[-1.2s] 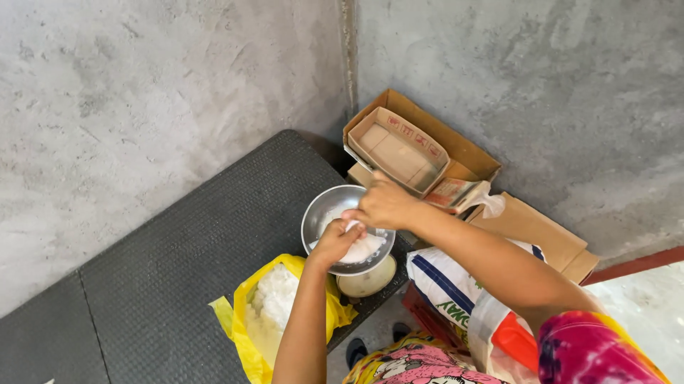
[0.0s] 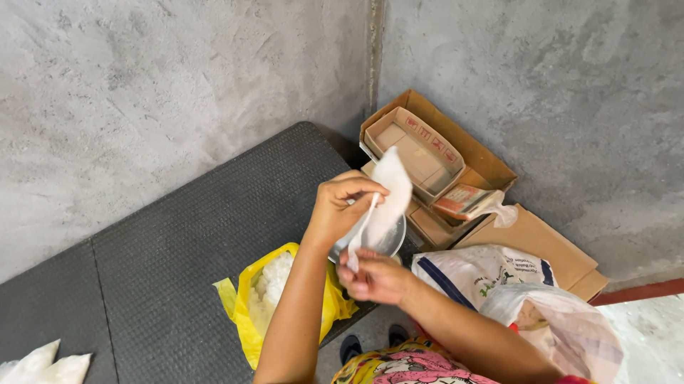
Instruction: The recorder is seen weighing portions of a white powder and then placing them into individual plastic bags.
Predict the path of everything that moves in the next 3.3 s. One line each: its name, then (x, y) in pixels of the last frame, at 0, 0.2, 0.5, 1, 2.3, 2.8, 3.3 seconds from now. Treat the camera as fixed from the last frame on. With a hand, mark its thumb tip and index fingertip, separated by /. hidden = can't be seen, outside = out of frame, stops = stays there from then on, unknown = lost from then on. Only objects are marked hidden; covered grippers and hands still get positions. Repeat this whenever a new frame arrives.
small plastic bag of white powder: (387, 194) (398, 242) (364, 219) (368, 226) (365, 238) (374, 233) (373, 230)
left hand: (377, 195)/(383, 191) (379, 213)/(382, 207) (357, 205)/(361, 203) (362, 206)/(364, 204) (361, 210)/(362, 214) (364, 219)/(357, 219) (350, 227)/(364, 211)
right hand: (359, 261)/(347, 262) (378, 207)/(370, 209) (381, 212)/(379, 222) (368, 217)/(370, 212) (367, 214)/(370, 212) (372, 202)/(372, 205) (387, 245)/(387, 209)

